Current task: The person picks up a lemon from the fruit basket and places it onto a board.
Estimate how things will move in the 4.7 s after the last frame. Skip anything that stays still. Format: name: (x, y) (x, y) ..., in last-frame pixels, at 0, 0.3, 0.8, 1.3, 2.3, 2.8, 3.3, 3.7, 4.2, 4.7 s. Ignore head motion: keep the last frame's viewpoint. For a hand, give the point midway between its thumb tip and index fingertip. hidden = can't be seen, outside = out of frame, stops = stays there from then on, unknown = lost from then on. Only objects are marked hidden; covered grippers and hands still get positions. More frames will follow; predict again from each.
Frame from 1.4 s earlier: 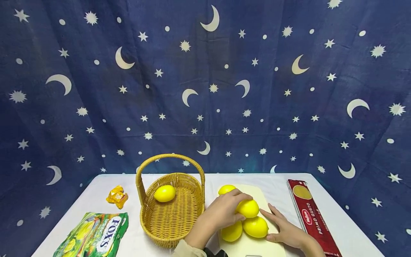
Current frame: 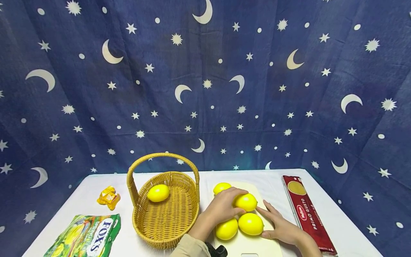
yellow lemon: (246, 203) (247, 204) (247, 207) (247, 209) (247, 210) (247, 210) (246, 210) (243, 211) stops
left hand: (249, 203) (249, 204) (249, 207) (249, 209) (248, 208) (248, 208) (246, 206) (244, 205) (211, 193) (183, 182)

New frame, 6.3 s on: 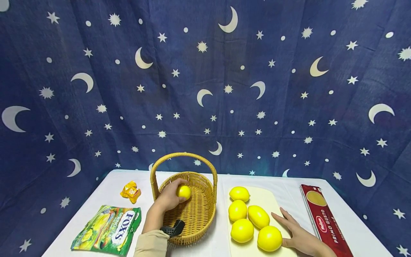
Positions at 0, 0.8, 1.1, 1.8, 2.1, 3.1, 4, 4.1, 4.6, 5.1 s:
yellow lemon: (183, 192) (185, 193) (185, 192) (188, 192) (188, 192) (189, 190) (190, 187) (190, 187) (191, 188) (193, 189)

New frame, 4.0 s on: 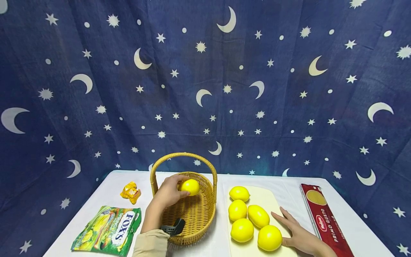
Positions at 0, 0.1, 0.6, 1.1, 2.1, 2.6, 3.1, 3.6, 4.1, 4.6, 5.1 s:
yellow lemon: (189, 187) (190, 187) (191, 188) (193, 188) (198, 191) (204, 193) (206, 194) (215, 199) (224, 204) (232, 205) (241, 205)
left hand: (190, 187) (190, 187) (192, 187) (193, 187) (200, 191) (206, 194) (209, 195) (217, 200) (227, 204) (236, 202) (245, 205)

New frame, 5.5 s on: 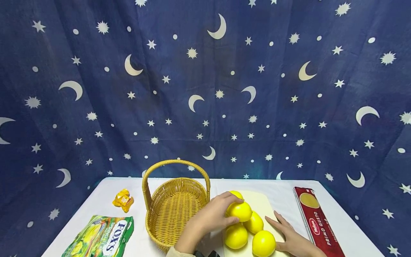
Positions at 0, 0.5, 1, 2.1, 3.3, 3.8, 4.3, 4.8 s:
yellow lemon: (240, 211) (248, 199) (257, 196) (255, 200) (255, 204) stops
left hand: (244, 212) (252, 200) (260, 197) (257, 200) (257, 203) stops

